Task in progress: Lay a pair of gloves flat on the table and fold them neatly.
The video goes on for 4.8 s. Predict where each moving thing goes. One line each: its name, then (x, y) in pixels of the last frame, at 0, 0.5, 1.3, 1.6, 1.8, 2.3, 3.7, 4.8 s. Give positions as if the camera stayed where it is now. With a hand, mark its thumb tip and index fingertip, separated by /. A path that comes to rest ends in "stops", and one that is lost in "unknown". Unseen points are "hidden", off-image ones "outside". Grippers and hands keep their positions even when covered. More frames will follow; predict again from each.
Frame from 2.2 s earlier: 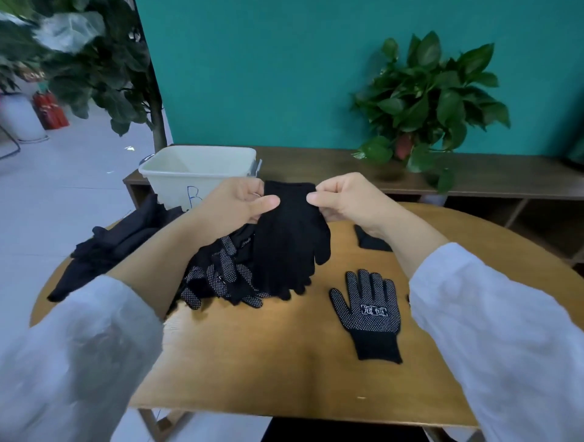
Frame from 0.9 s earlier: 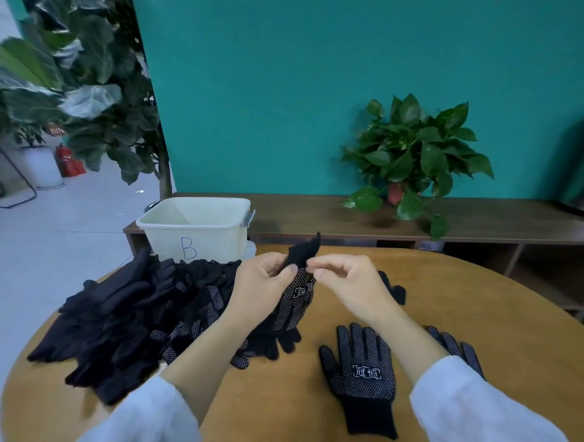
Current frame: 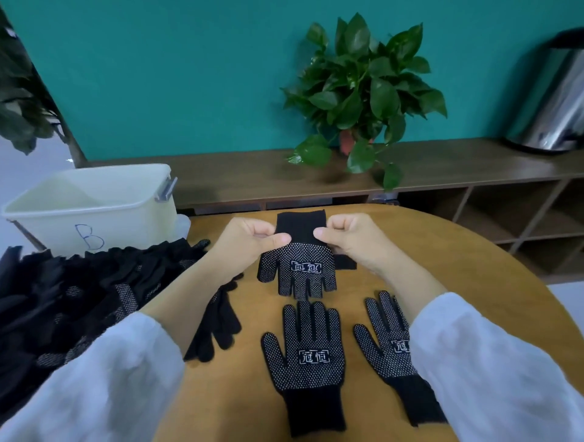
black dotted work glove: (301, 257) (309, 293) (310, 359) (309, 361) (309, 363) (308, 366) (304, 365) (300, 332)
black dotted work glove: (308, 365) (308, 365) hidden hidden hidden hidden hidden (301, 340)
left hand: (290, 236)/(280, 252) (296, 283)/(271, 296) (287, 383)/(297, 379) (284, 391)/(299, 385) (286, 398)/(298, 389) (291, 403)/(300, 401) outside/(288, 390) (282, 340)/(277, 339)
right hand: (314, 233)/(335, 240) (320, 279)/(343, 286) (347, 390)/(328, 386) (348, 415)/(328, 396) (351, 423)/(331, 393) (359, 424)/(335, 401) (319, 403)/(326, 353) (309, 335)/(321, 329)

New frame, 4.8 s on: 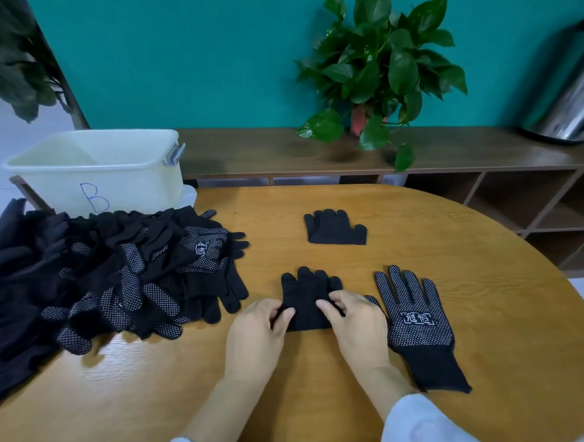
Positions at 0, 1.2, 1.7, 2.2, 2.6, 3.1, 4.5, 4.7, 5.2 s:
black dotted work glove: (308, 299) (310, 287) (309, 286) (327, 210) (330, 235) (330, 238) (387, 211) stops
black dotted work glove: (308, 308) (309, 302) (306, 295) (330, 203) (333, 227) (335, 231) hidden hidden hidden
folded pair of black gloves: (335, 229) (335, 229) (335, 229) (335, 229) (335, 229) (335, 241) (402, 213) (387, 217) (387, 217)
left hand: (290, 306)/(285, 305) (299, 321)/(298, 311) (282, 322)/(295, 294) (310, 206)/(320, 200) (311, 234)/(327, 215) (320, 245)/(327, 223) (341, 218)/(362, 187) (275, 242)/(292, 215) (61, 296)/(76, 279)
right hand: (317, 304)/(329, 298) (313, 326)/(315, 306) (333, 321)/(317, 297) (354, 207)/(342, 200) (360, 233)/(343, 214) (353, 236)/(340, 225) (383, 235)/(370, 207) (336, 240)/(319, 211) (203, 285)/(180, 265)

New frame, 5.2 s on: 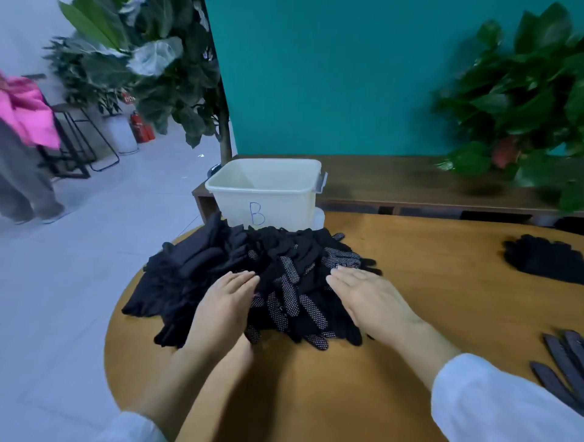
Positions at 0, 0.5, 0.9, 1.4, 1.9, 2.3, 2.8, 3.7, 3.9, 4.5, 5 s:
black dotted work glove: hidden hidden hidden hidden hidden (280, 246) (328, 231) (487, 283) (559, 318) outside outside
left hand: (248, 293)/(256, 281) (256, 291)/(262, 283) (273, 271)/(274, 249) (272, 302)/(279, 297) (270, 253)/(268, 246) (275, 244)/(271, 241) (320, 195)/(326, 188) (461, 244)/(464, 238) (531, 267)/(538, 261) outside/(554, 300) outside
right hand: (348, 307)/(333, 285) (323, 297)/(313, 285) (303, 259)/(295, 256) (324, 295)/(319, 291) (285, 252)/(289, 247) (283, 246)/(289, 243) (354, 196)/(355, 198) (511, 253)/(548, 267) (564, 271)/outside outside outside

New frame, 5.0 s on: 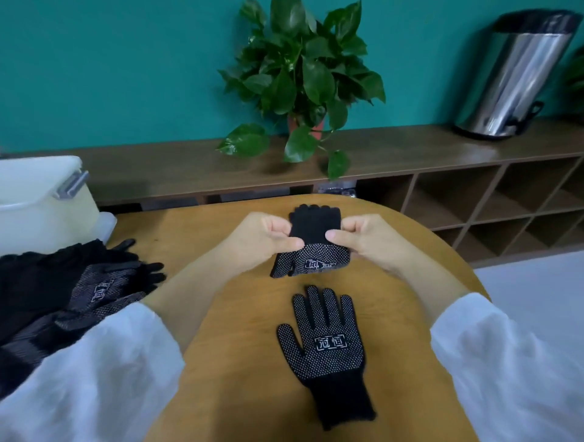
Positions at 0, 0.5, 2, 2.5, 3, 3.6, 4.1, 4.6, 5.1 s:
black dotted work glove: (328, 354) (328, 354) hidden hidden hidden hidden (332, 400) (319, 334) (317, 329)
black dotted work glove: (313, 251) (333, 292) (329, 355) (324, 362) (324, 362) (324, 362) (319, 353) (319, 323) (317, 320)
left hand: (303, 244)/(293, 250) (315, 299)/(306, 307) (304, 371)/(317, 375) (318, 329)/(313, 293) (302, 333)/(295, 291) outside/(307, 353) (321, 413)/(319, 394) (307, 342)/(295, 338) (294, 330)/(285, 326)
right hand: (324, 233)/(339, 248) (344, 293)/(366, 305) (363, 371)/(341, 366) (333, 329)/(327, 305) (333, 328)/(333, 285) (352, 387)/(347, 343) (354, 405)/(332, 362) (331, 336)/(345, 345) (336, 323)/(345, 325)

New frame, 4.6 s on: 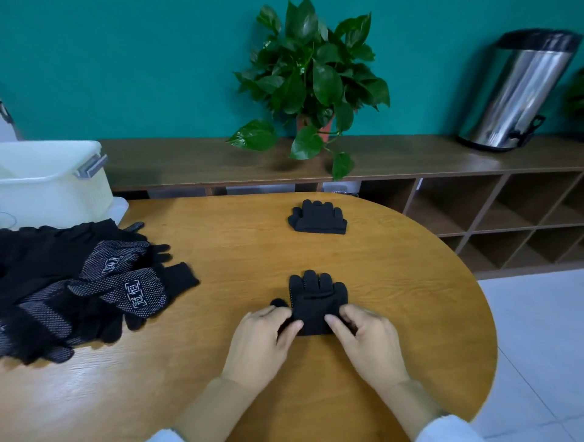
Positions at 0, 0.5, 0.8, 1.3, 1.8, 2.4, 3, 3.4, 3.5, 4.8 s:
black dotted work glove: (316, 312) (314, 309) (313, 299) (257, 252) (249, 228) (244, 233) stops
black dotted work glove: (316, 303) (314, 301) (313, 291) (258, 245) (250, 222) (243, 230) stops
black dotted work glove: (137, 293) (137, 293) (137, 293) (137, 293) (137, 293) (137, 293) (162, 294) (140, 271) (129, 253) (25, 217)
left hand: (303, 318)/(293, 318) (291, 311)/(284, 307) (314, 336)/(316, 295) (247, 278)/(255, 250) (245, 248)/(246, 225) (144, 260)/(147, 258) (169, 271)/(175, 259) (146, 249)/(138, 244) (128, 235)/(123, 225) outside
right hand: (327, 316)/(340, 326) (332, 307)/(341, 309) (320, 325)/(322, 308) (262, 267)/(259, 243) (255, 239)/(253, 219) (177, 274)/(183, 256) (169, 273)/(186, 250) (166, 246)/(168, 224) (158, 224)/(157, 204) (9, 155)/(47, 111)

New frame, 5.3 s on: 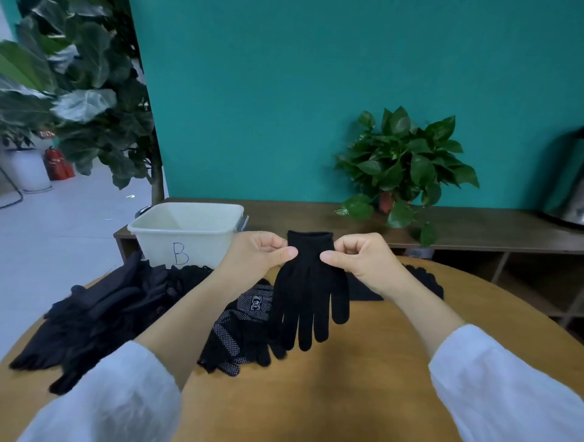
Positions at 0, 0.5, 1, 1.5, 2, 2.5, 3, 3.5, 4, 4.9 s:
black dotted work glove: (308, 290) (333, 325) (336, 399) stops
black dotted work glove: hidden hidden hidden hidden hidden (254, 334) (251, 239) (286, 301) (332, 298) (323, 306)
left hand: (295, 252)/(290, 257) (319, 326)/(317, 328) (307, 414)/(324, 404) (332, 417)/(321, 362) (254, 350)/(255, 328) (251, 318)/(254, 320) (244, 220)/(236, 235) (274, 261)/(263, 273) (295, 260)/(295, 263) (324, 278)/(331, 270)
right hand: (323, 255)/(342, 268) (352, 328)/(350, 331) (376, 427)/(360, 416) (341, 405)/(343, 361) (295, 342)/(293, 324) (266, 326)/(260, 320) (265, 229)/(273, 237) (299, 266)/(309, 278) (330, 265)/(356, 282) (338, 282)/(333, 268)

